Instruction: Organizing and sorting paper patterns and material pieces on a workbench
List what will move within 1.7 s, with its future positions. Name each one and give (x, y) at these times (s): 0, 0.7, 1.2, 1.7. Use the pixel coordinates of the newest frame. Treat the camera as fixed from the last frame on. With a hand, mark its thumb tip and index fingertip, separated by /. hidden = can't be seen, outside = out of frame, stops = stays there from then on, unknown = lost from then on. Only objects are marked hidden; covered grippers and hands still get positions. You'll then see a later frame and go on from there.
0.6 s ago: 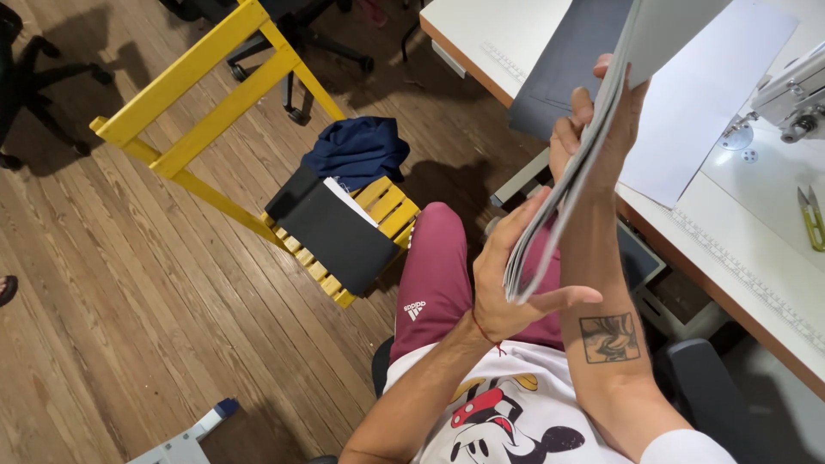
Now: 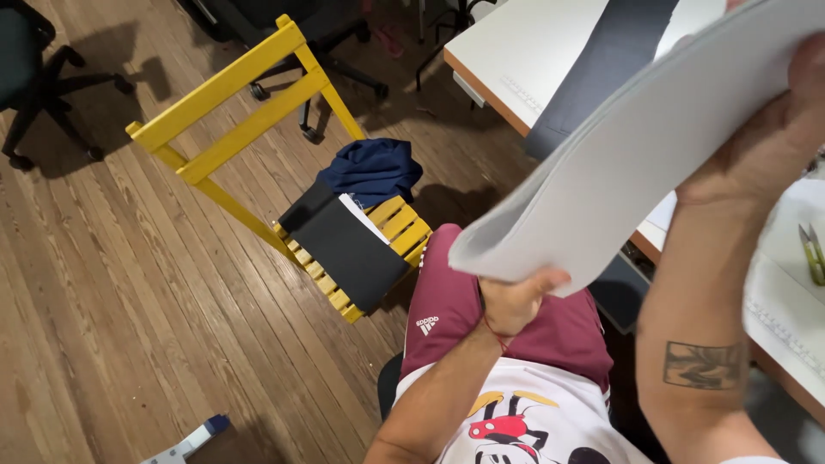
stack of long white pattern strips: (644, 144) (630, 135) (500, 249) (475, 306)
left hand: (564, 276)/(542, 238) (507, 226)/(491, 200) (424, 281)/(413, 268) (393, 295)/(388, 270)
right hand: (818, 64)/(780, 13) (776, 64)/(735, 29) (593, 236)/(621, 205) (547, 261)/(542, 245)

